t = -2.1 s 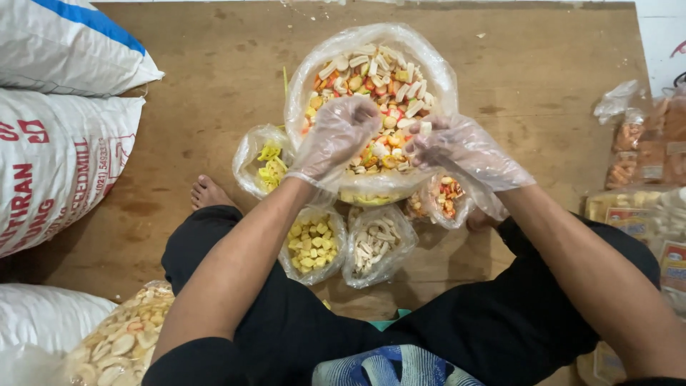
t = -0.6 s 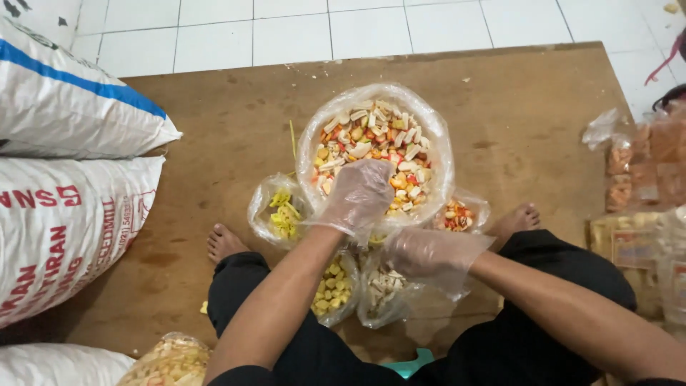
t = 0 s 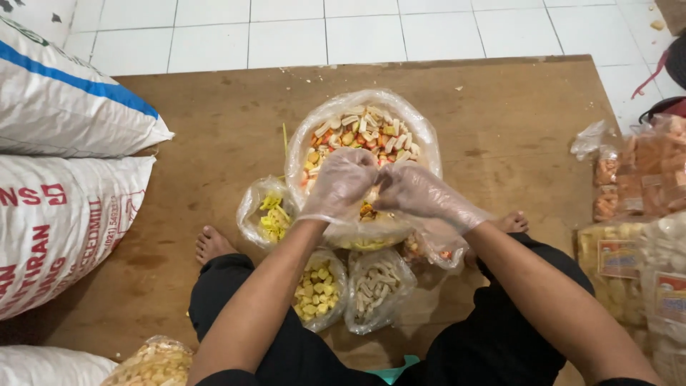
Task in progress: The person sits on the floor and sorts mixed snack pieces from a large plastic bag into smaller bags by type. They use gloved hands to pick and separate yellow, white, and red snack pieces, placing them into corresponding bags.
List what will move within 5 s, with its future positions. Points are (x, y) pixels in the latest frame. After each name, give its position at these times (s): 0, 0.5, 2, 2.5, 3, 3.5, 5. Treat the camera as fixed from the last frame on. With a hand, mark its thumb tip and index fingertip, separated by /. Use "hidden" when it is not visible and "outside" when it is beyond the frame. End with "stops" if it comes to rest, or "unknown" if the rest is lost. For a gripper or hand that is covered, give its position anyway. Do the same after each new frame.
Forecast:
yellow snack piece: hidden hidden hidden (340, 163) (337, 149) (347, 147) hidden
left hand: (382, 179)/(385, 177) (351, 193)/(357, 192) (344, 163)/(346, 164) (358, 172)/(352, 158) (345, 150)/(344, 145) (345, 151)/(356, 142) (348, 197)/(354, 187)
right hand: (373, 219)/(373, 194) (339, 187)/(348, 171) (378, 178)/(368, 172) (393, 185)/(382, 182) (408, 185)/(389, 180) (402, 162)/(392, 152) (463, 225)/(442, 218)

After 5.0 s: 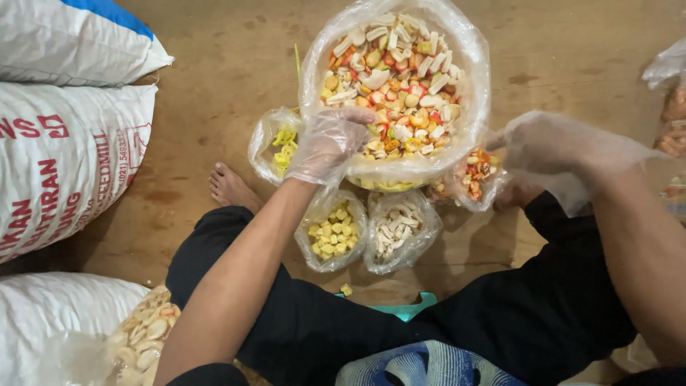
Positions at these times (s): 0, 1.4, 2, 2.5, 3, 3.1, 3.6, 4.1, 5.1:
left hand: (371, 136)/(379, 123) (388, 147)/(384, 151) (381, 149)/(383, 150) (387, 140)/(394, 140) (389, 138)/(395, 144) (387, 142)/(394, 149) (397, 142)/(397, 150) (398, 139)/(391, 147) (387, 140)/(371, 145)
right hand: (509, 171)/(482, 162) (411, 163)/(420, 162) (416, 159)/(423, 155) (418, 151)/(432, 149) (429, 149)/(433, 155) (434, 147)/(434, 148) (446, 135)/(449, 139) (432, 134)/(435, 146) (499, 119)/(514, 112)

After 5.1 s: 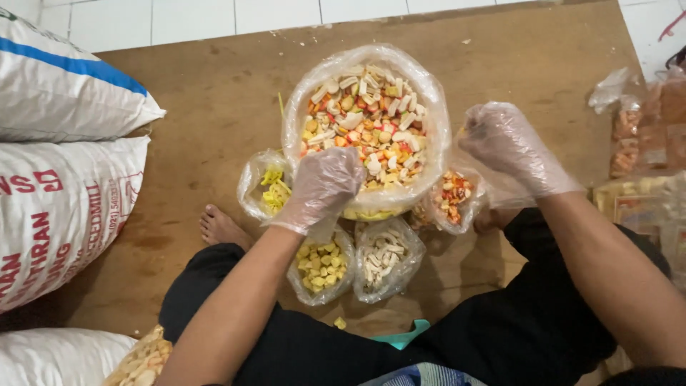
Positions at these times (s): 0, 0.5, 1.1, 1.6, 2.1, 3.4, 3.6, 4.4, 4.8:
yellow-orange snack piece: hidden (349, 158) (375, 154) (393, 146) hidden hidden hidden hidden hidden
left hand: (363, 170)/(350, 176) (345, 165)/(356, 152) (377, 158)/(381, 147) (389, 157)/(388, 154) (366, 176)/(369, 164) (386, 173)/(384, 175) (393, 178)/(390, 181) (375, 175)/(368, 178) (365, 166)/(361, 173)
right hand: (461, 145)/(473, 139) (491, 163)/(485, 162) (395, 173)/(389, 149) (391, 166)/(382, 153) (458, 148)/(470, 170) (397, 170)/(402, 171) (399, 170)/(403, 173) (404, 160)/(410, 162) (387, 185)/(389, 185)

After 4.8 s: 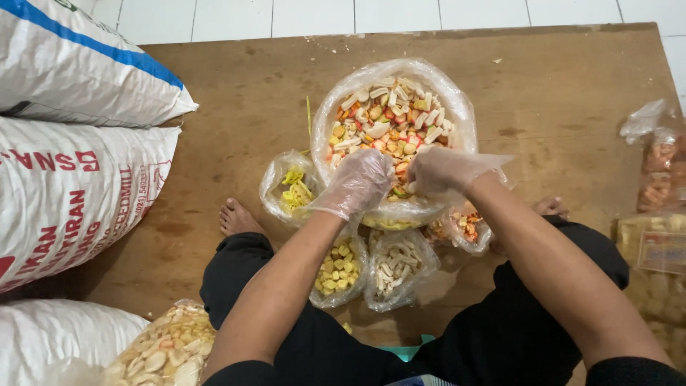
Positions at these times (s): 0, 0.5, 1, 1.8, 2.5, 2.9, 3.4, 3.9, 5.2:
white snack piece: hidden hidden (425, 172) (422, 244) hidden hidden hidden hidden hidden
left hand: (390, 173)/(385, 180) (396, 177)/(393, 181) (389, 158)/(380, 155) (398, 214)/(386, 219) (392, 269)/(389, 270) (423, 271)/(413, 270) (433, 261)/(417, 271) (426, 286)/(413, 284) (409, 320)/(397, 313)
right hand: (409, 194)/(410, 194) (414, 189)/(411, 189) (423, 180)/(414, 172) (423, 251)/(415, 254) (423, 271)/(413, 267) (409, 271)/(409, 266) (422, 269)/(445, 270) (425, 295)/(448, 289) (425, 307)/(444, 310)

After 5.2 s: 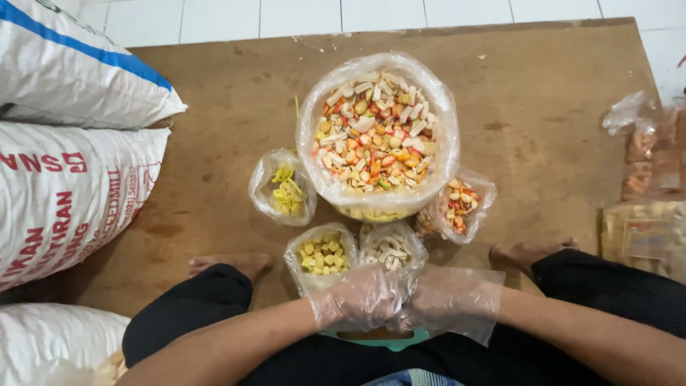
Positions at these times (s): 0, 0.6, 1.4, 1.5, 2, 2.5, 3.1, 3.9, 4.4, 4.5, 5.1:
left hand: (398, 309)/(385, 303) (379, 272)/(368, 271) (357, 193)/(335, 207) (336, 188)/(321, 208) (321, 190)/(322, 197) (366, 159)/(358, 153) (396, 129)/(382, 151) (399, 138)/(381, 152) (364, 152)/(356, 159) (350, 164)/(360, 173) (362, 172)/(369, 179)
right hand: (413, 296)/(432, 298) (413, 275)/(432, 269) (396, 179)/(396, 179) (393, 176)/(395, 177) (393, 174)/(393, 173) (380, 169)/(373, 162) (396, 140)/(387, 119) (392, 157)/(380, 146) (426, 145)/(426, 143) (446, 122)/(443, 144) (487, 166)/(483, 146)

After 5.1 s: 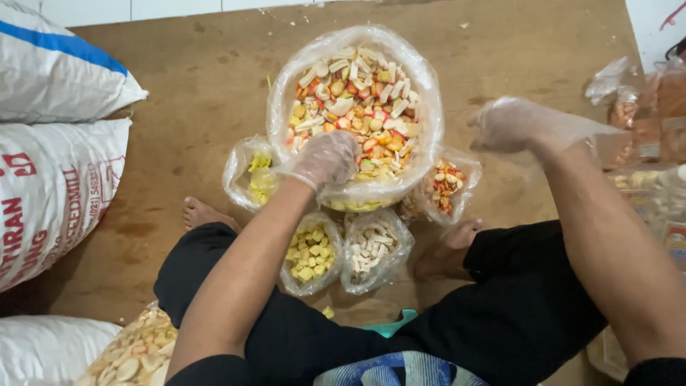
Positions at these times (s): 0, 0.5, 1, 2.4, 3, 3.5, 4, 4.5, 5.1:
orange snack piece: hidden hidden hidden hidden (417, 133) (410, 119) (460, 86) hidden hidden
left hand: (340, 161)/(348, 168) (323, 145)/(320, 151) (349, 154)/(345, 161) (348, 159)/(346, 152) (403, 132)/(412, 141) (409, 145)/(393, 147) (357, 120)/(365, 121) (314, 125)/(326, 142) (348, 131)/(349, 137)
right hand: (470, 149)/(466, 127) (418, 103)/(414, 106) (378, 140)/(379, 137) (485, 152)/(475, 131) (425, 155)/(414, 149) (415, 139)/(397, 124) (445, 98)/(450, 101) (483, 97)/(495, 122) (398, 143)/(406, 145)

